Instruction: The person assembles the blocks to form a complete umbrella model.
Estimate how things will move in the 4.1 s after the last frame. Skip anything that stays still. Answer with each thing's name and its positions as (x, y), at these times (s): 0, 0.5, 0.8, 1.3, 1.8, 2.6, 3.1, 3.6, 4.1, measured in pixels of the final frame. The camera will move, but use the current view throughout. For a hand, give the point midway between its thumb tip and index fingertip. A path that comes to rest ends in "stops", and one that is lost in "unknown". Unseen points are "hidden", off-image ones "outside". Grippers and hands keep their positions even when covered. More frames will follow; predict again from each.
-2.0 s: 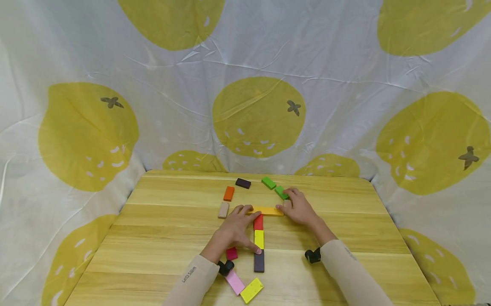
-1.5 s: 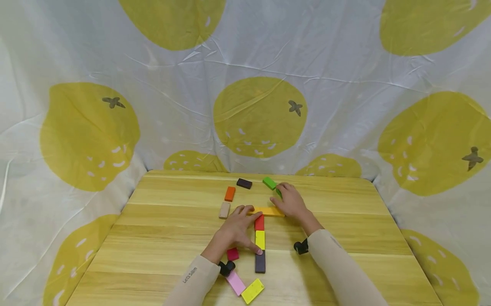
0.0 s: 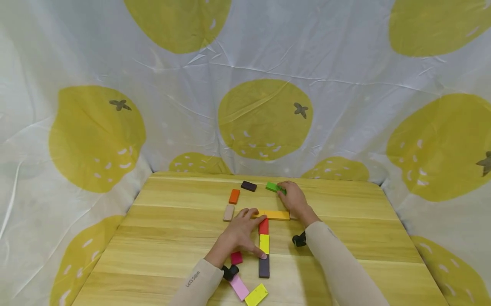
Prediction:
right hand: (272, 189) (272, 190) (271, 190) (273, 192) (274, 193) (280, 204) stops

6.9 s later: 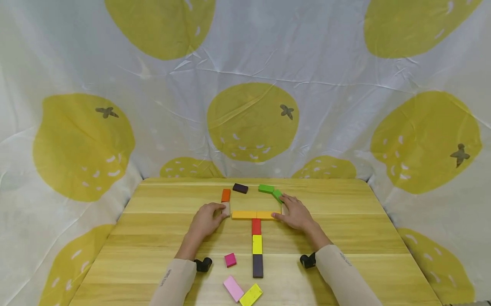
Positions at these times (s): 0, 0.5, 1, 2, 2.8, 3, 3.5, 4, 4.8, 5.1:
left hand: (220, 211) (221, 211) (222, 211) (221, 208) (221, 192) (222, 192) (226, 192) stops

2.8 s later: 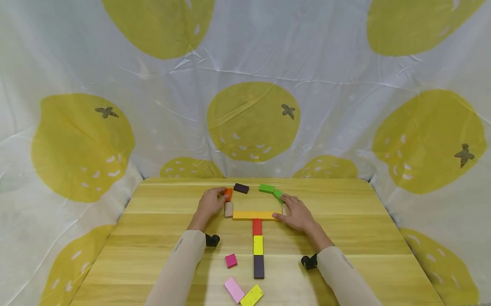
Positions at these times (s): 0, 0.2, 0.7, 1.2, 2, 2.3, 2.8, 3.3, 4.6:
left hand: (222, 192) (223, 192) (226, 192) (228, 193) (229, 194) (228, 193) (227, 193) (230, 190) (238, 190)

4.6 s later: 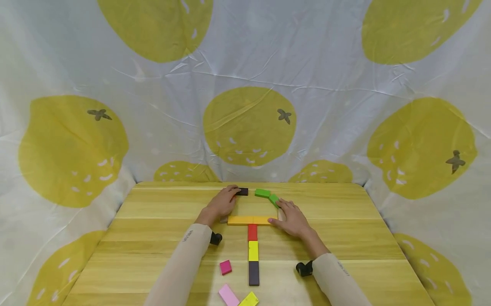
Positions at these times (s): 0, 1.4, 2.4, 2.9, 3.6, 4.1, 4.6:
left hand: (234, 194) (234, 197) (228, 207) stops
right hand: (268, 211) (268, 211) (268, 210) (268, 211) (268, 202) (263, 201) (262, 203)

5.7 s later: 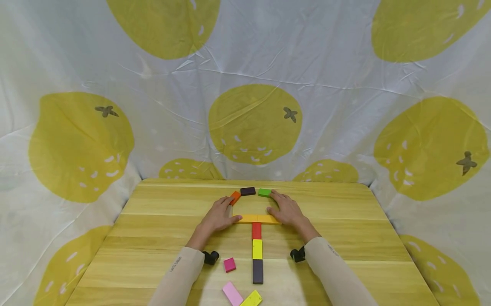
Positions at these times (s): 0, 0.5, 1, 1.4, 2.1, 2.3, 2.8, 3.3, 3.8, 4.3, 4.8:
left hand: (232, 208) (231, 208) (231, 208) (232, 208) (232, 206) (233, 201) (238, 195) stops
right hand: (264, 201) (264, 201) (269, 202) (272, 204) (273, 210) stops

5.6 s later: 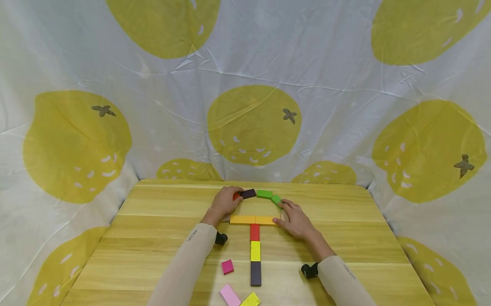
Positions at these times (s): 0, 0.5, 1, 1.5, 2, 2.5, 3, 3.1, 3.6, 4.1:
left hand: (238, 195) (239, 195) (240, 195) (239, 194) (227, 198) (227, 199) (221, 200) (219, 201) (217, 215) (221, 236)

